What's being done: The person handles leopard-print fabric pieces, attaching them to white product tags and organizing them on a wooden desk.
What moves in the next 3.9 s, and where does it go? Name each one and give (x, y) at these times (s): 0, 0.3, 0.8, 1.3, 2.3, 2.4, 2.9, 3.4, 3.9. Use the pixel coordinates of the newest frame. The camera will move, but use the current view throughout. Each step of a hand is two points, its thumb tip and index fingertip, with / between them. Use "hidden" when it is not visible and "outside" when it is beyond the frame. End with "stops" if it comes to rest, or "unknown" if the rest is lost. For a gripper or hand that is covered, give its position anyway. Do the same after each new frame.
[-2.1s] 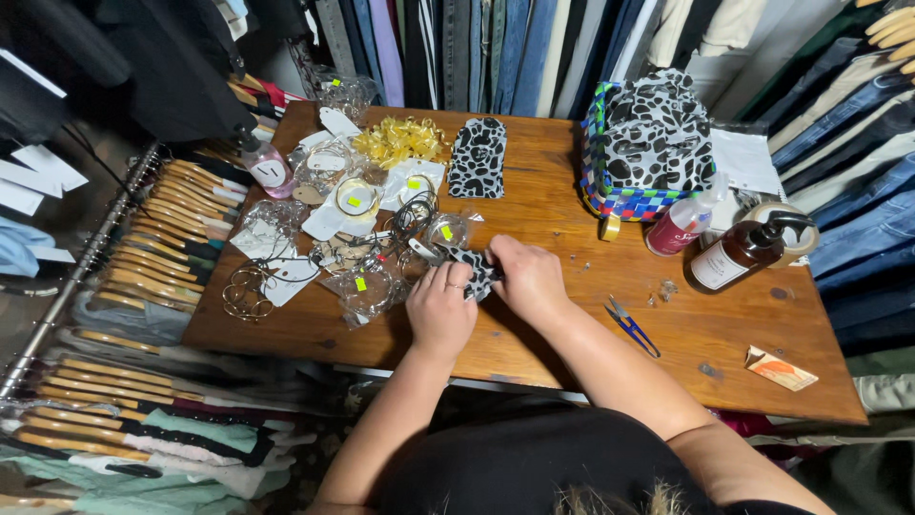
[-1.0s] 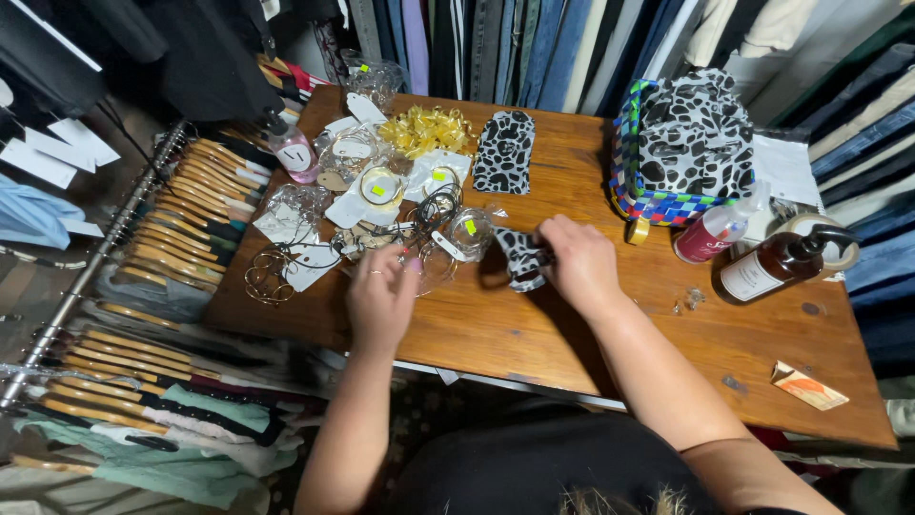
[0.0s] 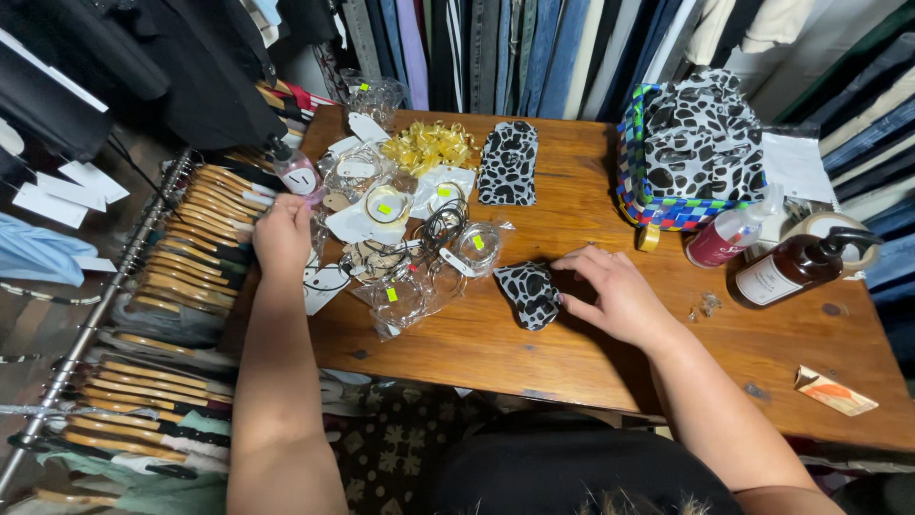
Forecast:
white jewelry card with chain: (297, 217) (304, 194) (489, 291) (560, 218) (555, 304) (551, 291) (547, 277) (556, 280) (590, 259)
left hand: (307, 209)/(303, 207) (326, 166)/(323, 162) (443, 208)/(450, 198) (533, 275)/(563, 279) (533, 286)/(543, 297) (527, 291)/(541, 280) (521, 283)/(524, 299) (537, 290)/(542, 301) (517, 274)/(517, 272)
right hand: (560, 301)/(556, 271) (528, 285)/(527, 252) (492, 296)/(484, 277) (552, 232)/(551, 205) (553, 303)/(554, 292) (552, 293)/(555, 279) (547, 281)/(549, 260) (540, 287)/(538, 288) (572, 261)/(573, 250)

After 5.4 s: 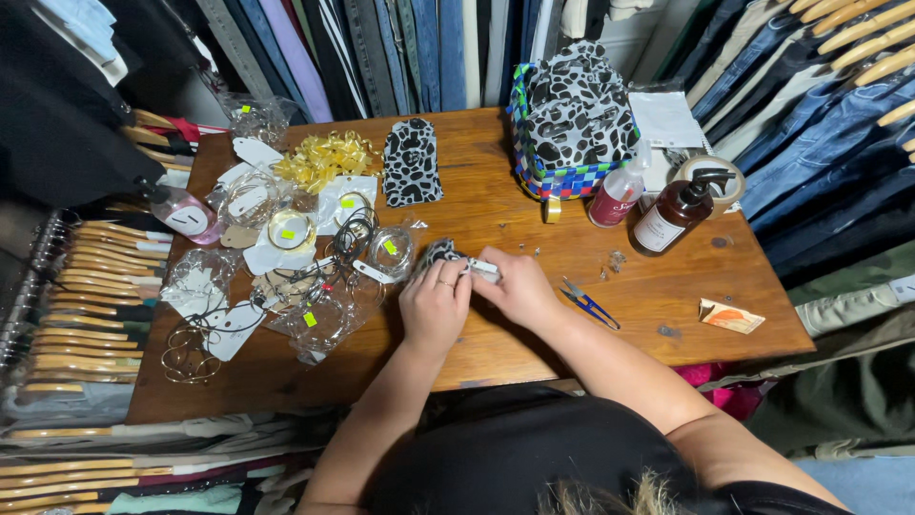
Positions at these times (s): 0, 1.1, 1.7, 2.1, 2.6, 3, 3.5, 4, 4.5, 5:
leopard-print small plastic bag: (439, 259) (437, 244) (432, 255) (427, 252) (425, 252) (428, 255) (430, 259) (453, 280) (477, 326) (466, 306)
white jewelry card with chain: (480, 269) (492, 260) (461, 259) (455, 259) (454, 265) (454, 265) hidden hidden hidden hidden
left hand: (466, 270)/(465, 264) (475, 288)/(479, 287) (459, 275)/(450, 271) (450, 272)/(448, 274) (441, 271)/(437, 269) (449, 276)/(451, 279) (452, 282)/(447, 278) (439, 273)/(427, 269) (453, 295)/(458, 291) (452, 291)/(457, 288)
right hand: (468, 281)/(482, 275) (472, 263)/(483, 265) (460, 270)/(459, 261) (460, 269)/(460, 262) (455, 275)/(460, 275) (462, 273)/(458, 266) (453, 267)/(459, 280) (461, 292)/(478, 278) (477, 291)/(483, 288) (479, 322)/(446, 275)

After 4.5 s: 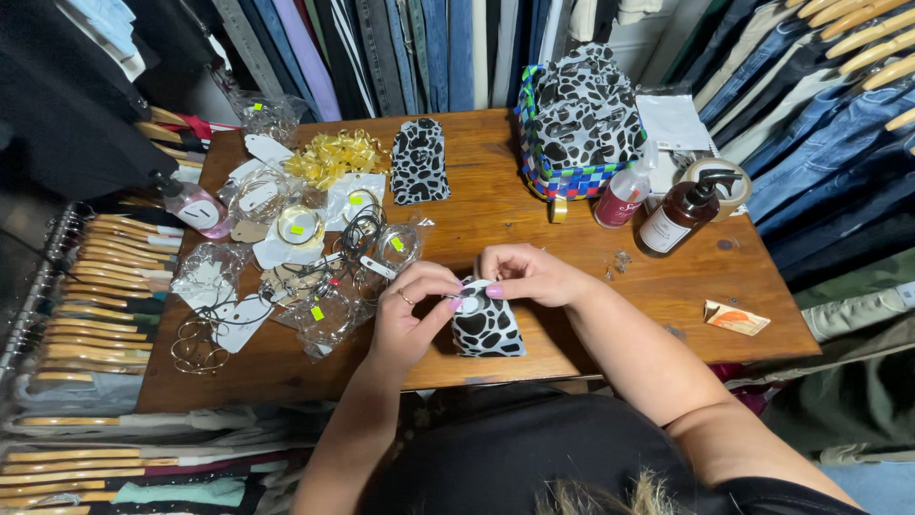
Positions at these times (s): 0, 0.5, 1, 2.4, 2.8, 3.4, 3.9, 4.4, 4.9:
leopard-print small plastic bag: (486, 320) (470, 301) (479, 305) (472, 306) (471, 297) (468, 287) (477, 278) (477, 293) (468, 302)
left hand: (459, 295)/(464, 291) (458, 291)/(463, 287) (445, 291)/(451, 291) (436, 303)/(454, 272) (414, 280)/(429, 263) (406, 271)/(420, 253) (405, 285)/(413, 276) (427, 268)/(437, 260) (418, 260)/(427, 254)
right hand: (483, 291)/(488, 288) (485, 323)/(452, 276) (487, 320)/(489, 314) (485, 315)/(495, 309) (487, 311)/(497, 305) (494, 301)/(497, 295) (503, 289)/(504, 281) (495, 305)/(499, 302) (491, 316)/(496, 311)

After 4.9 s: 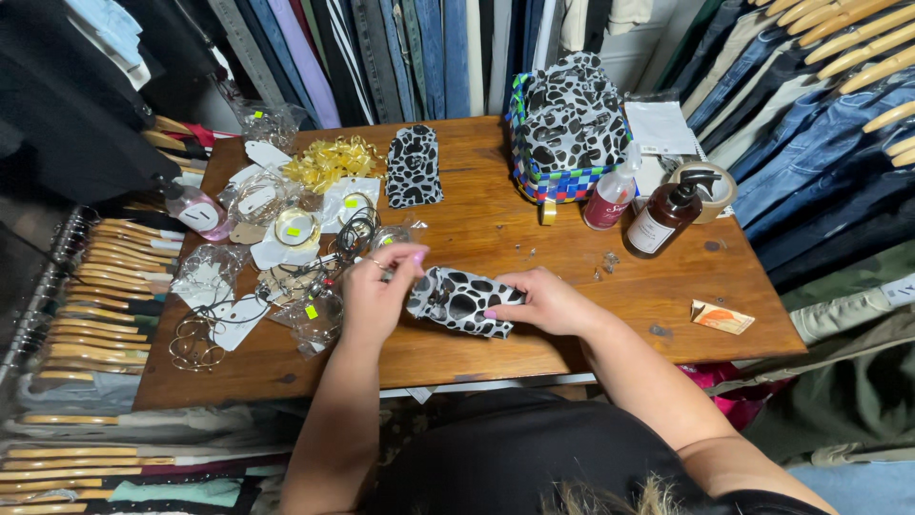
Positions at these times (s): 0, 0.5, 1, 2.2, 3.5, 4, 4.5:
leopard-print small plastic bag: (465, 302) (473, 292) (470, 291) (483, 297) (473, 312) (543, 161) (556, 141)
left hand: (416, 259)/(425, 254) (435, 279)/(439, 275) (415, 263)/(418, 265) (438, 305)/(434, 300) (458, 290)/(466, 268) (408, 274)/(409, 262) (362, 281)/(362, 274)
right hand: (487, 315)/(492, 310) (486, 305)/(488, 297) (492, 304)/(494, 297) (499, 305)/(499, 300) (489, 306)/(488, 301) (571, 152)/(570, 145) (583, 144)/(578, 140)

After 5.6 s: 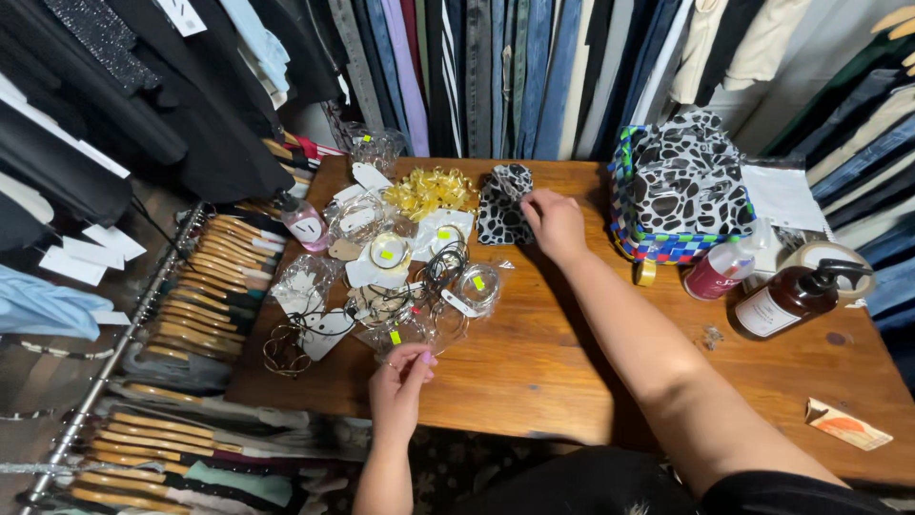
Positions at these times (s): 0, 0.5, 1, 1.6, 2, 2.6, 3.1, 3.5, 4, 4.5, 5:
leopard-print small plastic bag: (508, 200) (538, 290) (539, 345) (530, 359) (531, 360) (533, 345) (498, 336) (456, 336) (421, 374) (428, 356) (480, 338)
small jewelry piece with white tag: hidden hidden hidden hidden hidden hidden hidden hidden hidden (421, 247) (485, 290)
left hand: (426, 354)/(429, 348) (489, 325)/(492, 322) (528, 332)/(527, 337) (519, 343)/(519, 347) (526, 345)/(524, 351) (510, 340)/(510, 348) (513, 359)/(499, 357) (450, 354)/(446, 351) (412, 385)/(409, 378) (417, 350)/(411, 340) (476, 309)/(467, 302)
right hand: (522, 206)/(523, 204) (588, 255)/(579, 257) (536, 351)/(537, 340) (528, 334)/(527, 336) (536, 345)/(533, 344) (553, 333)/(547, 332) (518, 360)/(525, 347) (479, 367)/(486, 357) (418, 296)/(406, 293) (434, 248)/(428, 233) (497, 290)/(484, 276)

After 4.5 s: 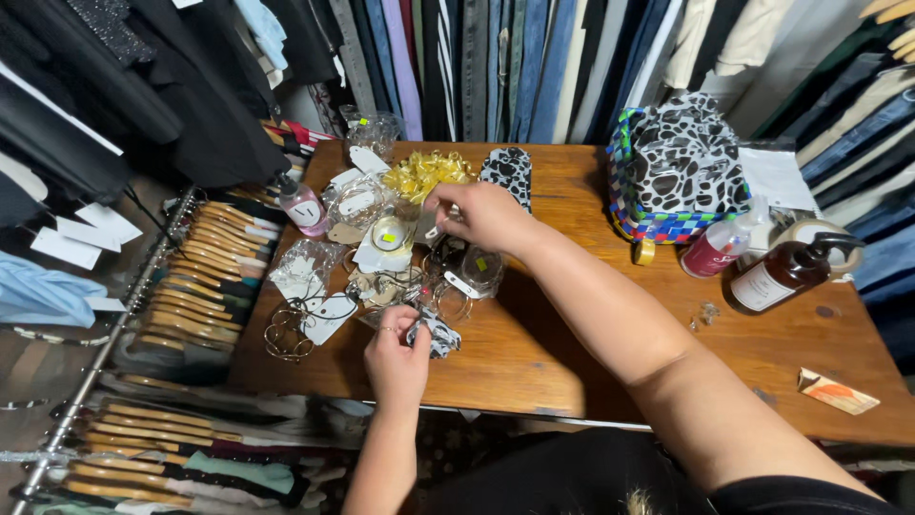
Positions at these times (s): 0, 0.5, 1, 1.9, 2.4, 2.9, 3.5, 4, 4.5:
leopard-print small plastic bag: (435, 333) (486, 313) (517, 329) (523, 321) (564, 330) (588, 346) (661, 252) (657, 173) (668, 176)
small jewelry piece with white tag: (426, 225) (492, 266) (532, 295) hidden hidden hidden hidden hidden hidden
left hand: (422, 329)/(416, 319) (481, 286)/(472, 280) (507, 286)/(511, 286) (518, 290)/(522, 291) (558, 346)/(563, 312) (573, 372)/(575, 358) (602, 319)/(597, 283) (535, 306)/(529, 286) (475, 294)/(475, 288)
right hand: (439, 225)/(432, 210) (505, 265)/(490, 251) (536, 296)/(532, 290) (539, 326)/(538, 322) (582, 301)/(579, 294) (629, 330)/(635, 327) (662, 254)/(671, 252) (670, 197)/(670, 173) (524, 240)/(524, 220)

